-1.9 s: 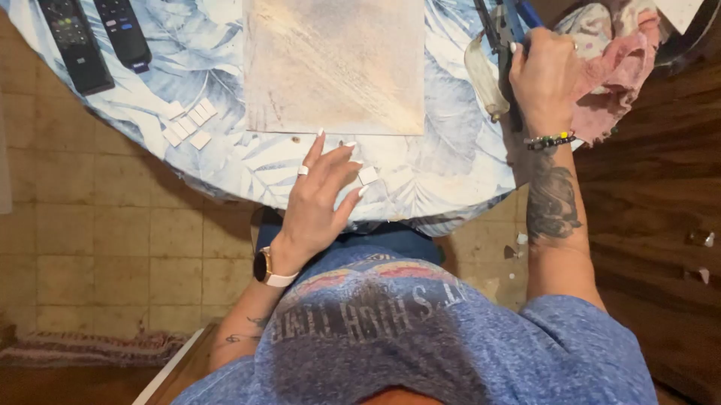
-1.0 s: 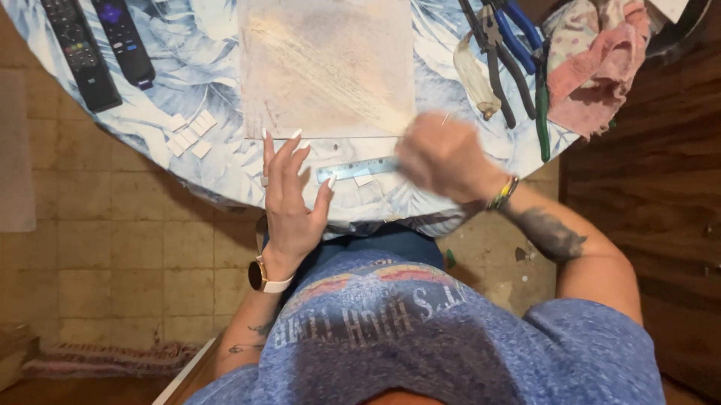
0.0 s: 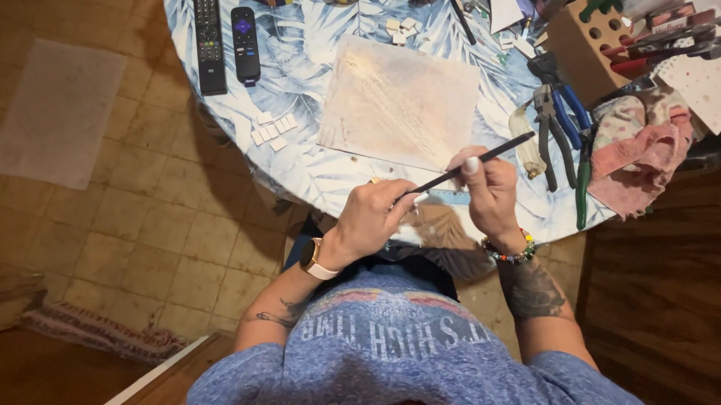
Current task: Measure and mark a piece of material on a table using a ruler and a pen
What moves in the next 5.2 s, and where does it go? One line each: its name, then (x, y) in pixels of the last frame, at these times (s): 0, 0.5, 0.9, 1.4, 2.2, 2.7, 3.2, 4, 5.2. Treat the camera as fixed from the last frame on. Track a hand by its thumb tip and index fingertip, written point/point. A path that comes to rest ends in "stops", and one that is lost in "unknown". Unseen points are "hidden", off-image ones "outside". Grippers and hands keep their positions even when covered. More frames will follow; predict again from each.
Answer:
small blue metal ruler: (437, 183) (437, 183) (437, 183) (437, 183) (425, 201) (413, 195) (417, 195) (419, 189) (492, 168)
black pen: (467, 164) (545, 109) (440, 168) (464, 174) (514, 187) (448, 193) (448, 193) (449, 192) (522, 191)
left hand: (418, 196)/(418, 196) (383, 191)/(390, 179) (391, 181)/(398, 176) (396, 188)/(397, 179) (376, 196)/(369, 181) (375, 196)/(371, 182) (374, 194)/(372, 180) (386, 189)/(382, 183) (418, 203)/(413, 189)
right hand: (466, 157)/(446, 170) (512, 115)/(507, 118) (441, 167)/(432, 145) (445, 170)/(440, 171) (481, 165)/(470, 154) (424, 199)/(423, 175) (425, 202)/(422, 178) (428, 197)/(426, 176) (500, 174)/(497, 164)

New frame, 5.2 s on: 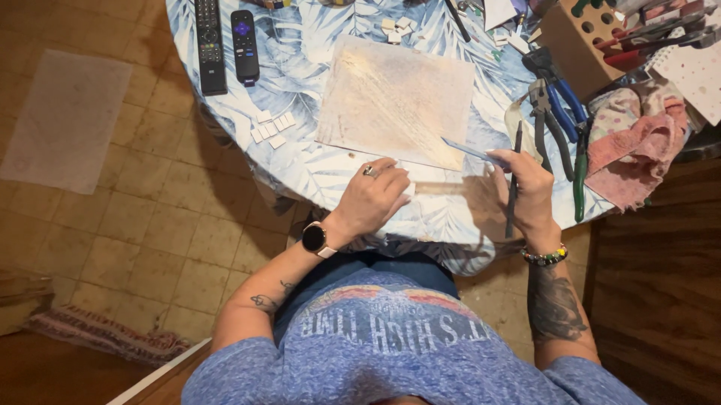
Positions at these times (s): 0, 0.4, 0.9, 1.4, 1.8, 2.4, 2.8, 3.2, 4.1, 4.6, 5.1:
small blue metal ruler: (482, 155) (479, 156) (483, 161) (435, 143) (433, 143) (432, 143) (433, 146) (479, 182) (427, 191) stops
black pen: (514, 180) (509, 180) (509, 181) (471, 164) (468, 163) (467, 162) (470, 166) (510, 202) (463, 211) stops
small white square tile: (409, 189) (359, 112) (359, 104) (389, 115) (389, 118) (389, 117) (389, 118) (413, 200) (402, 198) stops
left hand: (413, 196)/(408, 182) (360, 121)/(356, 101) (363, 129)/(353, 96) (347, 134)/(383, 106) (345, 137)/(383, 110) (344, 137)/(381, 110) (344, 136)/(382, 110) (409, 199)/(416, 190) (402, 219)/(409, 212) (401, 219)/(407, 212) (408, 218)/(412, 206)
right hand: (493, 163)/(488, 154) (487, 162)/(484, 156) (484, 164)/(484, 155) (438, 152)/(453, 137) (435, 153)/(450, 137) (433, 151)/(448, 135) (434, 154)/(450, 140) (478, 189)/(488, 179) (435, 204)/(439, 199) stops

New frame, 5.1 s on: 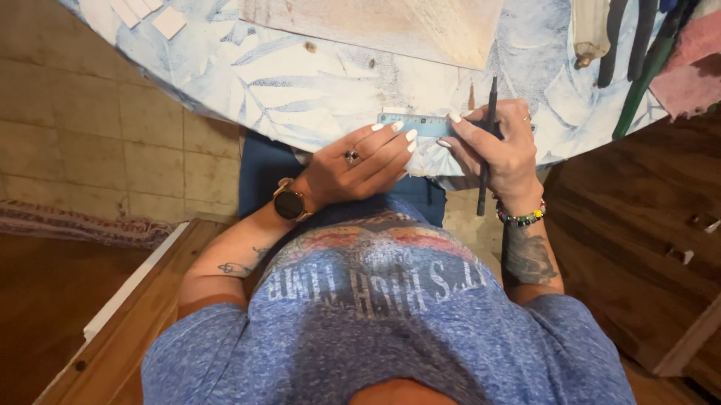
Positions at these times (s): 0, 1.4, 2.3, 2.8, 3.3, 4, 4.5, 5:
small blue metal ruler: (442, 126) (451, 130) (445, 130) (445, 131) (445, 137) (430, 139) stops
black pen: (488, 146) (490, 146) (475, 141) (474, 142) (496, 148) (498, 115) (489, 120) (486, 122)
left hand: (406, 171)/(412, 148) (415, 174)/(418, 151) (410, 179)/(413, 156) (409, 177)/(413, 157) (407, 181)/(407, 154) stops
right hand: (446, 132)/(452, 120) (449, 135)/(459, 123) (433, 138)/(442, 125) (434, 138)/(441, 127) (468, 125)/(470, 101) (442, 113)/(439, 109) (432, 115)/(433, 116) (434, 117)/(432, 120)

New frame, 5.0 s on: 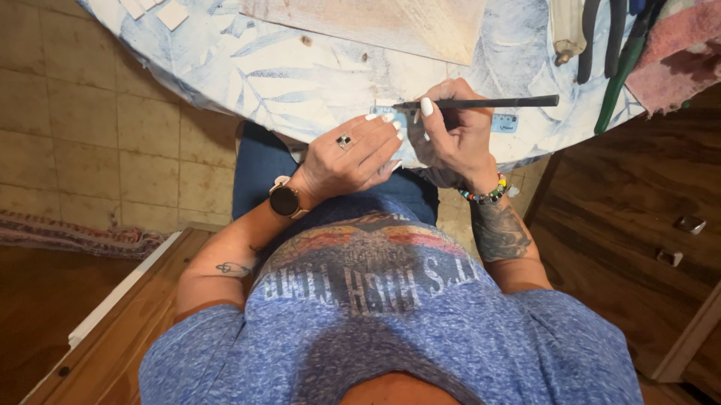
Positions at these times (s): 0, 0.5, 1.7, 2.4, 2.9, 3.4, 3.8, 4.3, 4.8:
small blue metal ruler: (421, 118) (422, 118) (486, 115) (412, 111) (410, 103) (408, 103) (407, 104) (409, 104) (415, 104)
black pen: (473, 104) (474, 104) (534, 134) (459, 134) (460, 125) stops
left hand: (401, 165)/(402, 138) (401, 165)/(401, 138) (385, 120)/(374, 101) (387, 137)/(392, 127) (388, 129)/(396, 113) (388, 133)/(396, 112) (387, 135)/(395, 112) (390, 134)/(395, 113) (397, 138)/(403, 117)
right hand: (424, 100)/(422, 104) (423, 98)/(421, 103) (518, 132)/(529, 123) (428, 131)/(444, 129) (429, 122)/(443, 124) (427, 122)/(442, 122) (423, 122)/(441, 122) (425, 125)/(441, 123) (433, 123)/(446, 122)

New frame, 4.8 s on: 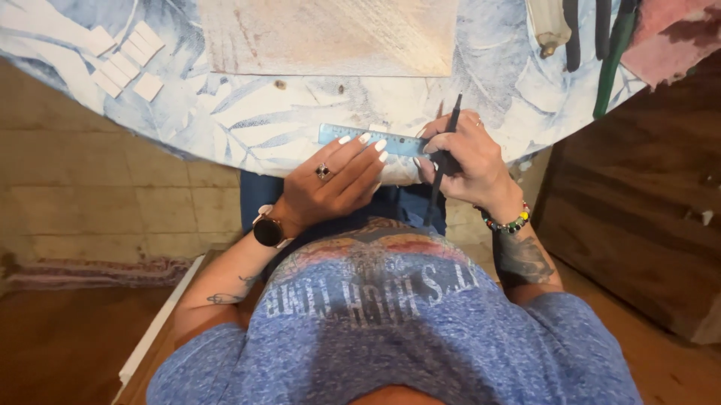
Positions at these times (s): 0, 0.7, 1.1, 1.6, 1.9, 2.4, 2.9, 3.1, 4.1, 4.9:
small blue metal ruler: (394, 144) (403, 146) (396, 141) (384, 140) (376, 140) (371, 142) (372, 142) (373, 143) (376, 145) (523, 103)
black pen: (444, 155) (448, 160) (446, 153) (505, 144) (442, 149) (430, 147) (427, 150) (429, 148) (460, 147) (533, 182)
left hand: (381, 183)/(384, 160) (391, 184)/(393, 160) (381, 175)/(387, 153) (367, 176)/(372, 155) (360, 176)/(365, 154) (356, 178)/(360, 155) (357, 177)/(364, 154) (357, 177)/(364, 155) (361, 181)/(369, 158) (376, 189)/(359, 157)
right hand: (416, 157)/(430, 154) (422, 156)/(435, 150) (413, 155)/(428, 148) (506, 128)/(465, 99) (387, 140)/(388, 133) (377, 135)/(381, 133) (376, 137)/(378, 135) (375, 135)/(378, 133) (412, 143)/(413, 128) (521, 141)/(558, 138)

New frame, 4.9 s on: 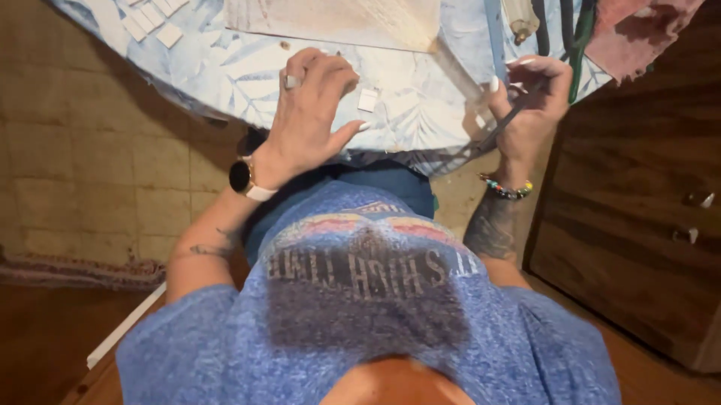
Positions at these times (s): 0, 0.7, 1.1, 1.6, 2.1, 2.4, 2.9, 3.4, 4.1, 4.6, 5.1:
small blue metal ruler: (496, 39) (516, 12) (515, 14) (516, 3) (517, 2) (506, 31) (417, 100) (400, 88) stops
black pen: (509, 117) (521, 111) (528, 102) (530, 95) (530, 99) (525, 111) (475, 97) (457, 87) stops
small white square tile: (367, 100) outside outside stops
small white square tile: hidden hidden hidden hidden outside (374, 93) (354, 90) stops
left hand: (368, 124)/(354, 87) (454, 4)/outside outside unknown
right hand: (497, 80)/(527, 68) (501, 70)/(521, 64) (505, 74)/(524, 61) (508, 65)/(525, 53) (510, 62)/(525, 57) (501, 76)/(522, 69) (436, 103)/(462, 95) (421, 96)/(443, 87) stops

